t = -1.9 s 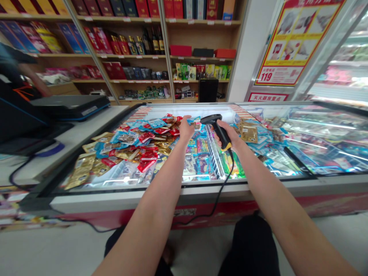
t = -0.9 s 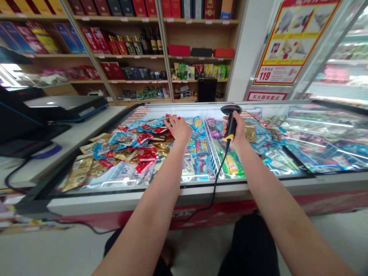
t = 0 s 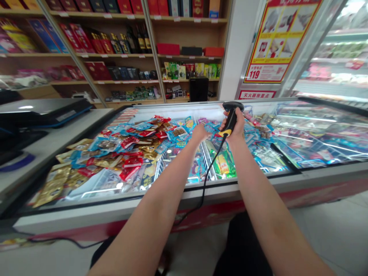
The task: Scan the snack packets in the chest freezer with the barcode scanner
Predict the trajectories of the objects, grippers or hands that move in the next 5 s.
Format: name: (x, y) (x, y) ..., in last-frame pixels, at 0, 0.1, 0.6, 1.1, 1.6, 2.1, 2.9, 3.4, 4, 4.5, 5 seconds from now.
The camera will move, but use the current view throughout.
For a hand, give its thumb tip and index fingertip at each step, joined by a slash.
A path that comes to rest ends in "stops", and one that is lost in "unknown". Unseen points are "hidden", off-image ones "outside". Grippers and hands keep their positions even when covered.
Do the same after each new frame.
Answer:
black and yellow barcode scanner: (231, 116) (230, 116) (207, 126) (205, 127) (205, 127) (207, 126) (224, 118) (259, 114) (270, 124) (263, 121) (240, 126)
blue snack packet: (210, 129) (205, 128) (181, 120) (181, 120) (181, 120) (180, 120) (173, 124) (173, 127) stops
gold snack packet: (232, 133) (232, 133) (232, 133) (232, 133) (232, 133) (232, 133) (232, 133) (232, 133) (232, 133) (222, 125) (215, 124)
left hand: (210, 135)/(206, 128) (204, 133)/(202, 128) (181, 124)/(177, 123) (180, 122)/(177, 122) (180, 122)/(177, 122) (179, 122)/(177, 122) (180, 125)/(181, 121) (255, 150)/(251, 135) (244, 157)/(246, 145) (221, 127)/(211, 129) (209, 126)/(206, 124)
right hand: (238, 106)/(226, 112) (236, 106)/(224, 113) (205, 117)/(200, 127) (203, 120)/(200, 130) (203, 121)/(200, 130) (206, 118)/(201, 128) (227, 108)/(217, 116) (267, 104)/(251, 112) (273, 116)/(267, 122) (266, 110)/(258, 118) (232, 125)/(237, 126)

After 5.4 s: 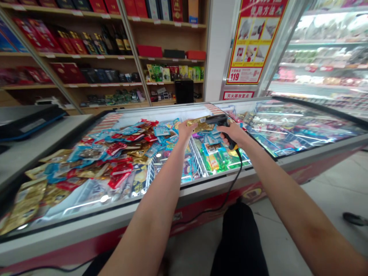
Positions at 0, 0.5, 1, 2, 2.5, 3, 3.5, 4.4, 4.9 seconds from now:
black and yellow barcode scanner: (223, 128) (224, 128) (215, 128) (205, 133) (233, 132) (232, 134) (214, 135) stops
gold snack packet: (200, 124) (198, 125) (189, 125) (159, 139) (164, 145) stops
gold snack packet: hidden hidden hidden hidden (206, 124) (208, 122) (194, 124) stops
left hand: (197, 123)/(195, 123) (197, 124)/(195, 122) (186, 124)/(184, 121) (172, 133)/(169, 129) (206, 125)/(201, 130) (205, 127)/(200, 127) (188, 128)/(185, 127) (186, 127)/(184, 125) (185, 127)/(182, 125)
right hand: (215, 129)/(222, 130) (214, 129)/(221, 131) (208, 128)/(212, 131) (198, 132)/(202, 135) (227, 129)/(230, 132) (225, 131)/(230, 135) (207, 138)/(214, 140) (207, 139)/(214, 143) (206, 139)/(213, 140)

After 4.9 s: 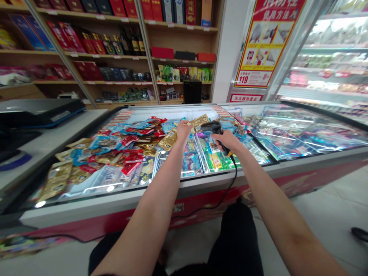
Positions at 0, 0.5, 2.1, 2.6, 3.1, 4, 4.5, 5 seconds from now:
black and yellow barcode scanner: (217, 133) (212, 132) (231, 133) (226, 134) (216, 137) stops
gold snack packet: (200, 122) (170, 126) (172, 139) stops
left hand: (191, 126)/(189, 123) (162, 126)/(163, 120) (211, 127)/(211, 128) (202, 136)/(194, 129) unknown
right hand: (210, 137)/(216, 138) (206, 134)/(211, 136) (224, 131)/(227, 133) (219, 131)/(224, 135) (209, 139)/(216, 140) stops

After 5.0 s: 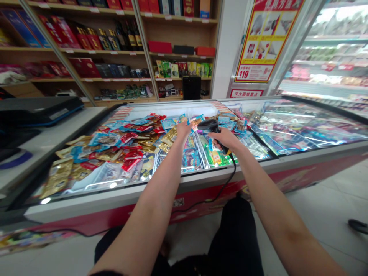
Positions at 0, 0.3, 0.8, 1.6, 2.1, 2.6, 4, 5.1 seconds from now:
black and yellow barcode scanner: (214, 132) (214, 132) (220, 126) (234, 124) (225, 124) (207, 128) (208, 128) (212, 121)
blue snack packet: (197, 122) (197, 121) (159, 121) (165, 138) (165, 138) (165, 138) (165, 138) hidden
blue snack packet: hidden hidden hidden (210, 127) (199, 125) (186, 122) (186, 122) (175, 121)
left hand: (193, 123)/(192, 125) (193, 123)/(193, 125) (164, 123)/(164, 122) (222, 132)/(208, 125) (197, 127)/(195, 119) (186, 121)/(183, 119) (184, 121)/(183, 118) (172, 119)/(171, 115)
right hand: (208, 135)/(215, 138) (207, 135)/(214, 138) (216, 122)/(217, 126) (230, 120)/(233, 123) (220, 120)/(223, 122) (201, 125)/(206, 130) (202, 126)/(207, 132) (205, 116)/(208, 122)

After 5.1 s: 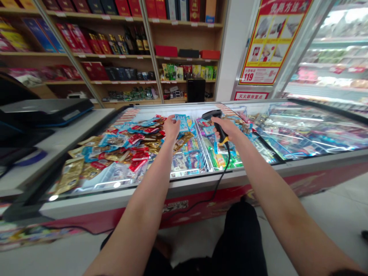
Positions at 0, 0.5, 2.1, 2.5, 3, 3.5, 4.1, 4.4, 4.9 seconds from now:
black and yellow barcode scanner: (217, 123) (222, 120) (211, 121) (211, 123) (211, 123) (213, 123) (218, 121) (225, 120) (226, 119)
blue snack packet: (180, 123) (172, 128) (168, 129) stops
red snack packet: hidden hidden (189, 115) (189, 116) (190, 115) (184, 120) (176, 126) (182, 132) (182, 132)
left hand: (178, 121)/(177, 117) (187, 123)/(185, 119) (187, 121)/(186, 123) stops
right hand: (211, 118)/(214, 124) (220, 116)/(219, 119) (208, 115)/(208, 122) (208, 118)/(208, 125) (209, 118)/(208, 125) (212, 117)/(210, 123) (215, 115)/(214, 121) (223, 114)/(221, 119) (224, 113)/(223, 119)

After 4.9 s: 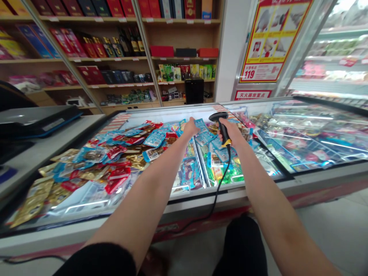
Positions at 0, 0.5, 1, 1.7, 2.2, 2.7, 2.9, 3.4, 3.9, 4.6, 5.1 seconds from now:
black and yellow barcode scanner: (222, 126) (212, 131) (211, 133) (211, 133) (207, 132) (210, 133) (214, 132) (224, 130) (218, 133) (215, 135) (215, 135)
blue snack packet: (200, 126) (188, 126) (185, 125) (184, 127) (160, 126) (142, 136) (149, 136) stops
blue snack packet: hidden hidden hidden hidden hidden hidden (202, 140) (205, 136) (191, 129) (189, 126) (188, 126)
left hand: (198, 130)/(195, 122) (186, 128)/(185, 125) (183, 128)/(183, 123) (183, 128)/(183, 123) (157, 127)/(155, 117) (158, 133)/(155, 129) (172, 129)/(170, 125) (206, 140)/(203, 135) (191, 129)/(190, 128) (189, 126)/(186, 125) (189, 126)/(185, 125)
right hand: (219, 119)/(218, 125) (209, 125)/(209, 134) (209, 127)/(209, 136) (209, 127)/(210, 136) (204, 126)/(206, 136) (208, 127)/(207, 134) (212, 125)/(212, 132) (221, 122)/(219, 129) (214, 126)/(216, 136) (212, 130)/(213, 139) (213, 130)/(213, 140)

